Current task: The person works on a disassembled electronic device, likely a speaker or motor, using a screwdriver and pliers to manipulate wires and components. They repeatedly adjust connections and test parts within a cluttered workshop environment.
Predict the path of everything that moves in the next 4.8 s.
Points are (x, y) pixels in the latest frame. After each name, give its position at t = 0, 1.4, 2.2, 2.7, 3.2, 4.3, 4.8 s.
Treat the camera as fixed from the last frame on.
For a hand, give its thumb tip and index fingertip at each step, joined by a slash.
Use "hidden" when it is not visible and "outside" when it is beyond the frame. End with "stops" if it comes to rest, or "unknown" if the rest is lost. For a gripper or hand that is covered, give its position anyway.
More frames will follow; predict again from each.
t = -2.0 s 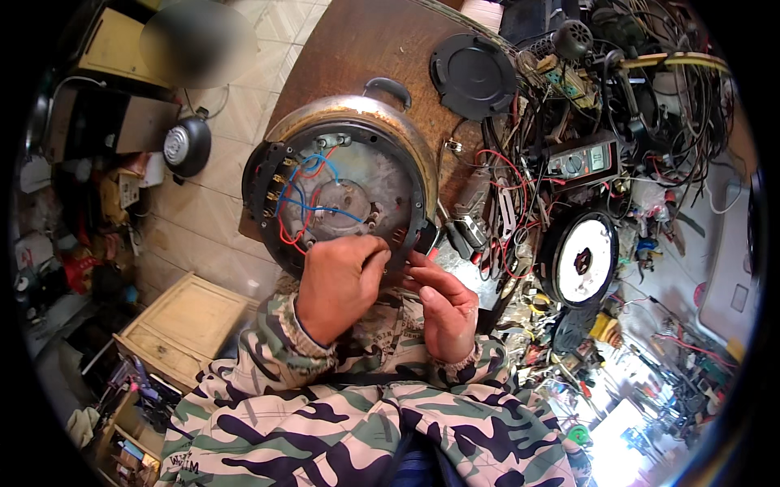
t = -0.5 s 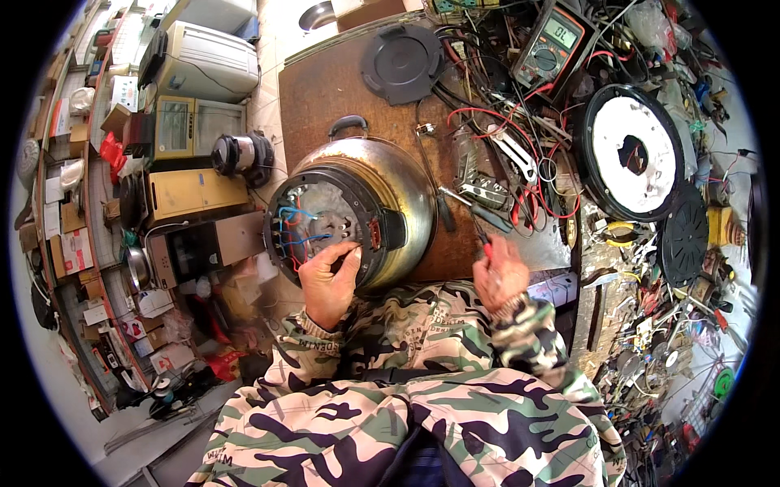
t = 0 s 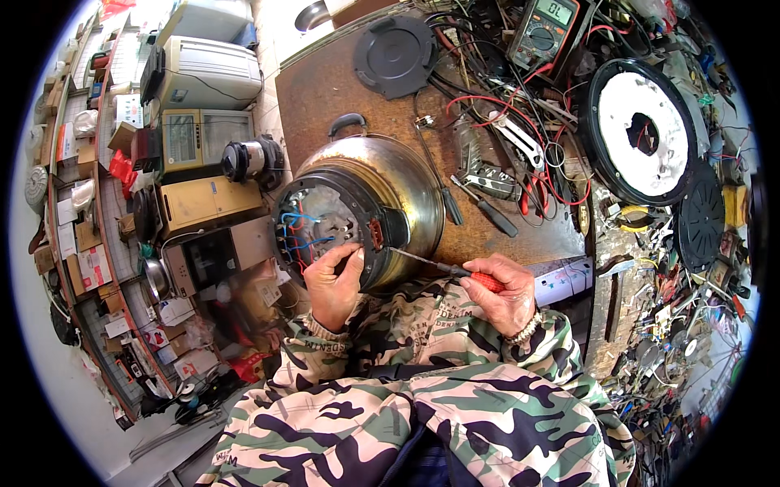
red-handled screwdriver: (461, 272) (459, 250) (465, 246) (468, 242) (466, 242) (469, 248) (471, 248)
steel electric cooking pot with open wired base: (356, 213) (354, 210) (338, 214) (333, 215) (330, 213) (320, 222) (323, 225)
left hand: (359, 253)/(359, 249) (366, 252)/(367, 247) (364, 261)/(362, 258) (364, 257)/(359, 253) (368, 256)/(363, 244) (357, 267)/(341, 249) (360, 262)/(351, 249)
right hand: (463, 283)/(468, 266) (461, 261)/(464, 245) (470, 257)/(471, 238) (475, 252)/(475, 234) (472, 251)/(471, 234) (472, 258)/(476, 243) (477, 257)/(480, 240)

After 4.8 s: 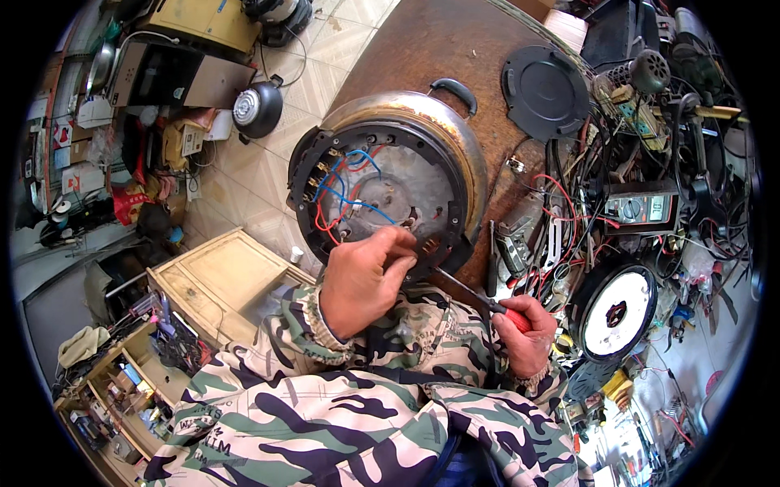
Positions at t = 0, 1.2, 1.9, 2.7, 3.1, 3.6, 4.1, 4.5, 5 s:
red-handled screwdriver: (494, 306) (497, 313) (490, 312) (491, 314) (493, 316) (500, 324) (526, 337) (504, 291) (451, 260)
steel electric cooking pot with open wired base: (390, 189) (386, 185) (392, 183) (393, 185) (393, 184) (384, 186) (376, 186) stops
left hand: (407, 258)/(407, 239) (414, 257)/(421, 239) (412, 254)/(416, 240) (412, 257)/(414, 243) (413, 286)/(410, 245) (413, 301)/(409, 247) (374, 279)/(370, 261) stops
right hand: (495, 317)/(503, 305) (493, 322)/(502, 310) (486, 323)/(495, 311) (488, 324)/(497, 311) (489, 327)/(498, 314) (495, 335)/(505, 324) (536, 348)/(537, 335) (504, 310)/(524, 273) (450, 271)/(456, 248)

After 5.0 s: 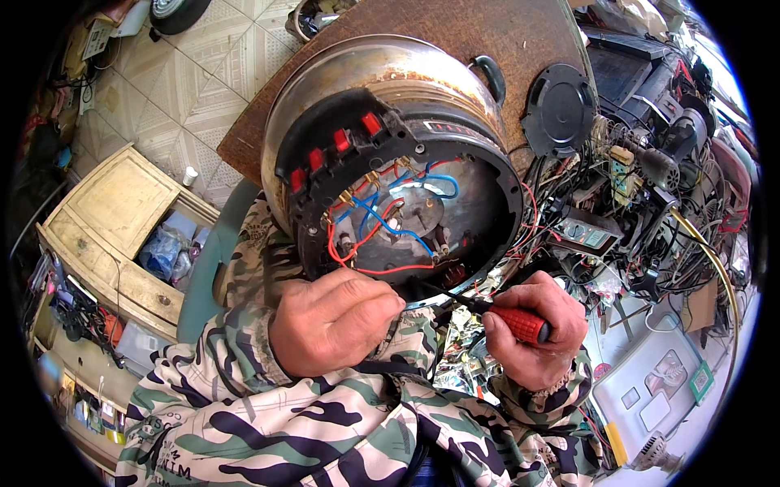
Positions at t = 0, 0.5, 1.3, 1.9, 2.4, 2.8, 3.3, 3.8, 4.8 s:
red-handled screwdriver: (491, 309) (503, 313) (538, 334) (501, 332) (447, 298) (444, 294) (440, 289) (444, 288) (447, 289)
steel electric cooking pot with open wired base: (390, 174) (392, 175) (399, 174) (403, 178) (431, 195) (433, 195) (435, 196) (424, 191) (423, 192)
left hand: (379, 309)/(393, 300) (388, 304)/(396, 292) (409, 298)/(421, 286) (431, 287)/(430, 279) (414, 259)/(407, 247) (407, 253)/(401, 241) (411, 257)/(406, 244) (411, 254)/(402, 248) (412, 247)/(401, 239)
right hand: (485, 317)/(503, 303) (502, 318)/(520, 304) (545, 343)/(562, 322) (521, 340)/(513, 326) (461, 309)/(455, 297) (458, 303)/(450, 293) (454, 299)/(446, 292) (458, 296)/(452, 291) (458, 294)/(453, 288)

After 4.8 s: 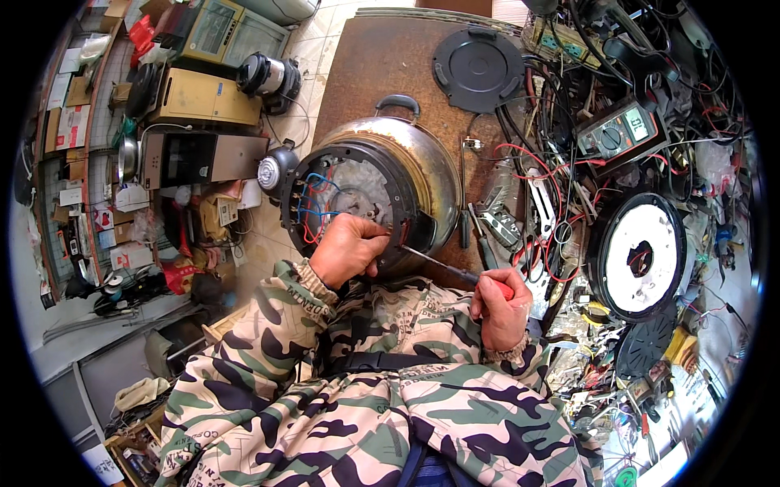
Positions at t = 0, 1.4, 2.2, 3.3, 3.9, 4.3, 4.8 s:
left hand: (388, 239)/(391, 241) (394, 266)/(404, 248) (398, 260)/(400, 243) (397, 260)/(400, 244) (398, 259)/(399, 243) (396, 257)/(397, 239) (393, 252)/(393, 236)
right hand: (482, 279)/(485, 278) (494, 283)/(491, 287) (491, 281)/(489, 282) (486, 289)/(499, 273) stops

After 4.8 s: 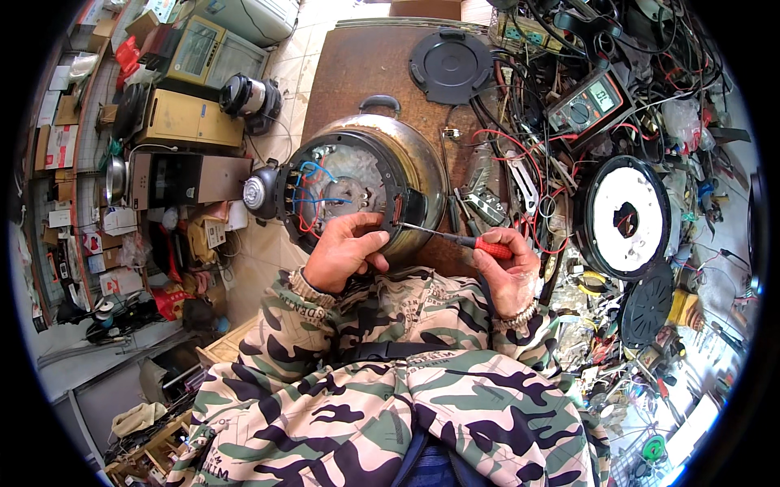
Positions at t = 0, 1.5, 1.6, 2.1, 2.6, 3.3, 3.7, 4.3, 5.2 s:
red-handled screwdriver: (468, 241) (461, 250) (461, 250) (463, 247) (463, 248) (463, 257) (461, 259) (462, 257) (465, 254)
steel electric cooking pot with open wired base: (362, 191) (366, 190) (366, 190) (367, 190) (369, 187) (374, 189) stops
left hand: (386, 235)/(384, 223) (375, 222)/(379, 218) (375, 222)/(380, 219) (376, 223)/(379, 219) (369, 229)/(379, 221) (379, 231)/(385, 222) (381, 230)/(387, 224) (374, 220)/(382, 222) (379, 229)/(384, 226)
right hand: (477, 253)/(486, 240) (467, 263)/(477, 251) (467, 262)/(478, 250) (469, 258)/(481, 246) (469, 259)/(481, 247) (466, 269)/(479, 259) stops

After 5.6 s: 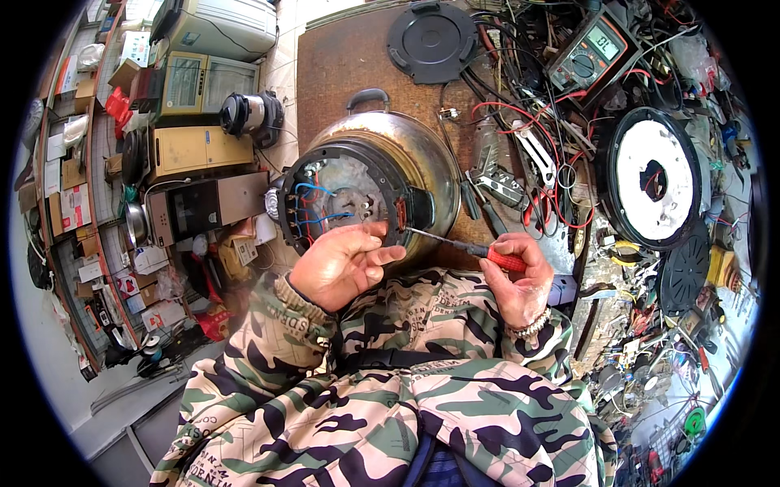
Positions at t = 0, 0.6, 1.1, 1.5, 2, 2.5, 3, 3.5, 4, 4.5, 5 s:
red-handled screwdriver: (479, 251) (479, 252) (482, 241) (482, 241) (482, 241) (484, 233) (486, 236) (488, 236) (486, 239) (538, 240) (352, 223)
steel electric cooking pot with open wired base: (369, 189) (366, 188) (367, 188) (366, 188) (364, 190) (361, 190) (359, 193) (361, 190) (356, 190) (334, 198) (351, 195)
left hand: (372, 240)/(388, 226) (381, 251)/(392, 230) (386, 241)/(390, 231) (380, 232)/(387, 230) (381, 236)/(388, 233) (384, 232)/(392, 231) (390, 233)/(399, 233) (387, 233)/(397, 230) (379, 238)/(394, 232) (344, 255)/(342, 242) (367, 289)/(355, 276)
right hand: (484, 263)/(497, 250) (485, 265)/(497, 251) (490, 249)/(501, 235) (490, 250)/(501, 236) (490, 250)/(500, 235) (492, 241)/(501, 228) (495, 239)/(500, 229) (496, 239)/(500, 230) (497, 242)/(501, 232) (552, 249)/(562, 227) (338, 221)/(324, 148)

